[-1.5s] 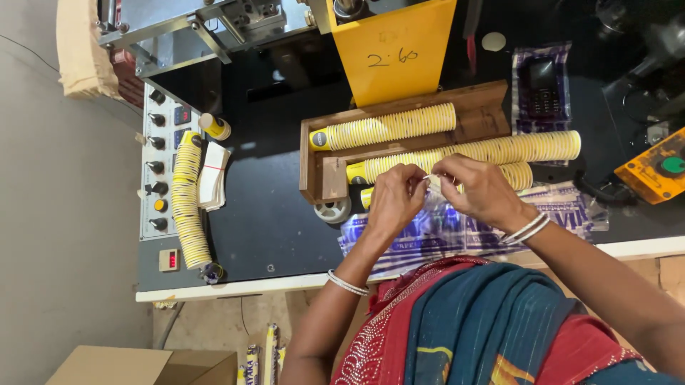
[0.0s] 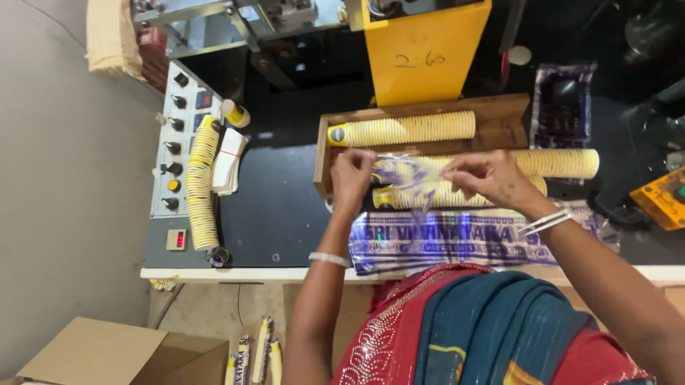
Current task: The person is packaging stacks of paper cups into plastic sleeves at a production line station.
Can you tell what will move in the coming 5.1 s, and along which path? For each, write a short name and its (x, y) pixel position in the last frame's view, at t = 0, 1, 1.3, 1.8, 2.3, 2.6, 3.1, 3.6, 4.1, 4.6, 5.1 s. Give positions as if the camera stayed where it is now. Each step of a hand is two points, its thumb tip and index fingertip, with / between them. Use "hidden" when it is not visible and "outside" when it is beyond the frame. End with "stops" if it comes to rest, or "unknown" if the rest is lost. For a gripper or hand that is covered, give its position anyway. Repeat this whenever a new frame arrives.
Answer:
stack of yellow paper cups: (401, 129) (441, 202) (408, 217) (424, 225) (468, 189) (441, 183) (401, 173) (353, 158) (435, 238) (324, 146) (211, 53)
clear purple-printed plastic sleeve: (412, 180) (347, 156) (335, 179) (400, 154) (428, 160) (365, 150) (381, 147) (338, 145) (415, 216) (384, 211) (184, 112)
left hand: (367, 156)/(369, 158) (325, 101)/(316, 103) (329, 130)/(327, 127) (422, 211)/(417, 203) (461, 184)/(447, 189) (480, 135)/(468, 133) (313, 78)/(323, 25) (269, 46)/(285, 51) (338, 150)/(331, 143) (400, 192)/(389, 161) (185, 214)/(193, 185)
right hand: (457, 167)/(451, 161) (438, 147)/(406, 155) (387, 167)/(367, 179) (428, 179)/(432, 166) (519, 239)/(494, 225) (463, 188)/(450, 164) (418, 249)/(396, 219) (421, 152)/(423, 77) (450, 173)/(419, 142) (337, 194)/(332, 187) (215, 296)/(188, 322)

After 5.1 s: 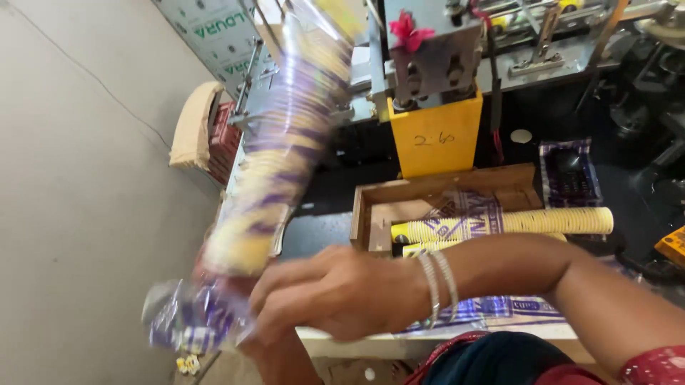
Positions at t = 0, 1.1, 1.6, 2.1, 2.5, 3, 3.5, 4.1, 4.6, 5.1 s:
stack of yellow paper cups: (289, 134) (373, 203) (371, 235) (393, 219) (385, 226) (399, 202) (434, 264) (371, 310) (294, 382) (294, 382)
clear purple-printed plastic sleeve: (276, 166) (360, 207) (363, 236) (382, 223) (375, 231) (390, 215) (424, 253) (367, 299) (294, 382) (294, 382)
stack of yellow paper cups: hidden hidden hidden hidden (487, 187) (453, 194) (453, 194) (453, 194) (453, 194) (382, 231)
left hand: (257, 243)/(265, 223) (326, 228)/(334, 225) (343, 253)/(338, 250) (356, 234)/(367, 238) (375, 242)/(380, 242) (397, 230)/(400, 213) (421, 240)/(434, 251) (411, 337)/(367, 279) outside (379, 252)/(380, 246)

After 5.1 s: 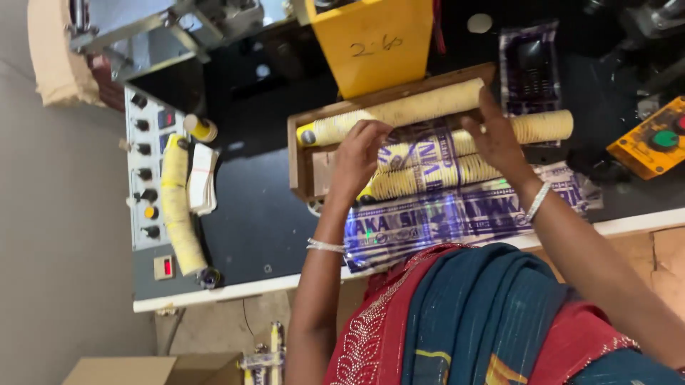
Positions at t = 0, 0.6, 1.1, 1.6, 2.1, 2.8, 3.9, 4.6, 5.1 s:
clear purple-printed plastic sleeve: (428, 158) (461, 120) (501, 119) (481, 117) (513, 119) (479, 145) (510, 147) (317, 152) (391, 141)
stack of yellow paper cups: (391, 113) (494, 39) (494, 39) (494, 39) (494, 39) (494, 39) (494, 39) (494, 39) (456, 79)
short stack of yellow paper cups: hidden hidden hidden hidden hidden hidden (610, 54) (491, 135) (484, 144)
left hand: (379, 138)/(381, 131) (422, 104)/(409, 106) (421, 89)/(420, 76) (468, 98)/(444, 110) (492, 127)/(484, 118) (436, 125)/(432, 126) (468, 110)/(461, 105) (364, 109)/(356, 105) (376, 90)/(370, 95)
right hand: (468, 118)/(490, 84) (480, 114)/(495, 112) (579, 129)/(597, 103) (462, 125)/(483, 93) (499, 126)/(509, 105) (502, 149)/(497, 143) (559, 95)/(589, 61) (461, 163)/(464, 126) (488, 123)/(509, 82)

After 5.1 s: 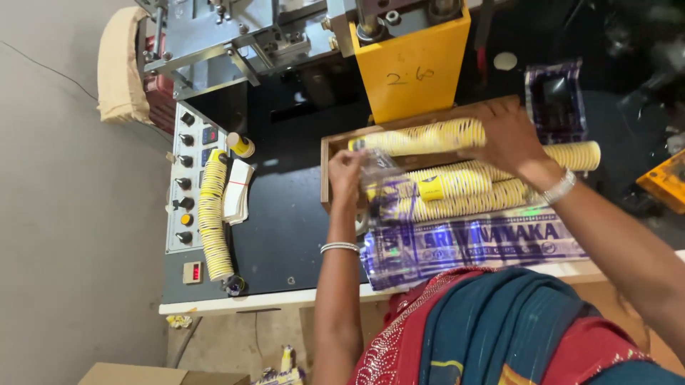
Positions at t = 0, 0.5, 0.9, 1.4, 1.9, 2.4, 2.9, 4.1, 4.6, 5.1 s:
clear purple-printed plastic sleeve: (387, 192) (331, 162) (327, 190) (373, 172) (396, 162) (376, 263) (354, 218) (100, 147) (270, 181) (317, 207)
stack of yellow paper cups: (417, 138) (411, 229) (361, 268) (393, 255) (402, 255) (382, 348) (327, 305) (26, 140) (259, 220) (274, 297)
left hand: (364, 152)/(360, 157) (303, 125)/(301, 128) (315, 149)/(314, 148) (396, 229)/(395, 221) (411, 189)/(401, 196) (319, 190)/(299, 182) (297, 190)/(288, 192) (188, 230)/(176, 187) (237, 162)/(237, 151) (296, 203)/(292, 190)
right hand: (469, 158)/(477, 120) (413, 156)/(394, 152) (362, 186)/(346, 187) (416, 189)/(413, 184) (457, 219)/(433, 214) (408, 218)/(401, 217) (379, 151)/(376, 168) (239, 217)/(225, 217) (238, 167)/(247, 139) (311, 187)/(308, 168)

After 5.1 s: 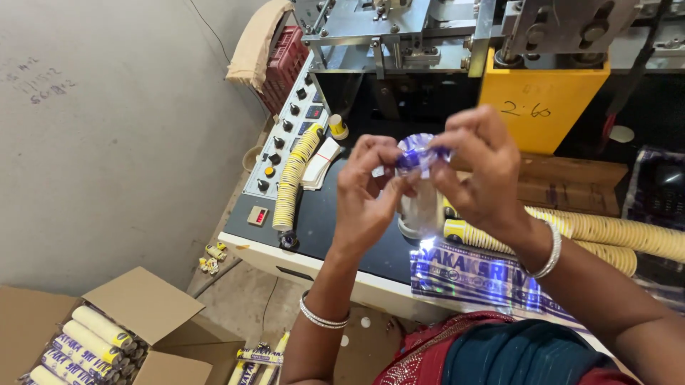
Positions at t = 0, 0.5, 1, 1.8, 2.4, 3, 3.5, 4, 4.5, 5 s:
clear purple-printed plastic sleeve: (421, 182) (427, 232) (353, 280) hidden hidden hidden hidden hidden hidden hidden
stack of yellow paper cups: (421, 195) (432, 248) (358, 282) hidden hidden hidden hidden hidden hidden hidden
short stack of yellow paper cups: (532, 226) (532, 226) (532, 226) (473, 205) (487, 145) (487, 145) (488, 158) (468, 162) (478, 157) (478, 157)
long stack of yellow paper cups: (599, 230) (599, 230) (599, 230) (599, 230) (626, 222) (642, 247) (557, 179) (510, 175) (518, 166) (518, 166)
small stack of a few yellow paper cups: hidden hidden hidden hidden hidden hidden hidden hidden (627, 205) (560, 224)
left hand: (407, 172)/(407, 161) (418, 180)/(408, 177) (366, 309)/(370, 279) (453, 216)/(440, 203) (530, 229)/(553, 209) (560, 229)/(550, 222) (454, 178)/(451, 161) (522, 204)/(553, 187) (508, 202)/(537, 185) (677, 355)/outside
right hand: (423, 165)/(430, 148) (412, 204)/(433, 197) (359, 188)/(373, 164) (507, 220)/(511, 219) (547, 237)/(558, 212) outside (596, 220)/(618, 213) (573, 210)/(573, 201) (611, 219)/(615, 217) (558, 230)/(563, 241)

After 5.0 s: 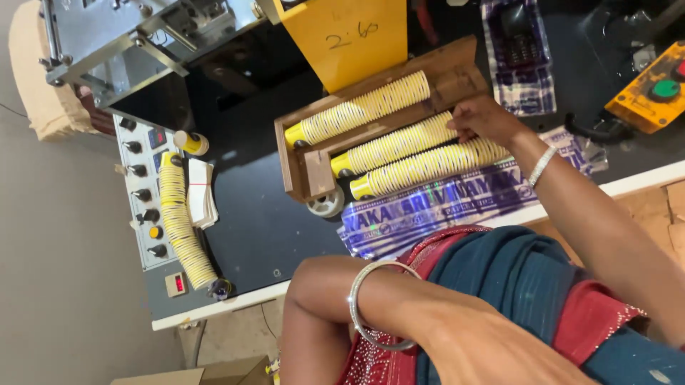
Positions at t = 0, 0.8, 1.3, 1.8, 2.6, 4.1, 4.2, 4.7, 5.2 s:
long stack of yellow paper cups: (362, 109) (362, 109) (362, 109) (362, 109) (362, 109) (353, 123) (360, 124) (420, 194) (380, 224)
clear purple-printed plastic sleeve: hidden (506, 179) (546, 181) (649, 216) (630, 217) (360, 186) (362, 187) (338, 216) (291, 208)
left hand: (575, 312)/(620, 299) (532, 305)/(543, 305) (465, 232)/(479, 203) (508, 180)/(507, 162) (501, 179)/(498, 172) (317, 148)/(316, 148) (321, 148)/(318, 151) (356, 153)/(353, 146) (292, 152)/(294, 141)
right hand: (447, 122)/(456, 129) (537, 165)/(555, 142) (561, 158)/(558, 153) (547, 186)/(558, 178) (509, 187)/(513, 188) (404, 135)/(406, 113) (403, 128)/(406, 89) (404, 128)/(383, 132) (352, 160)/(331, 178)

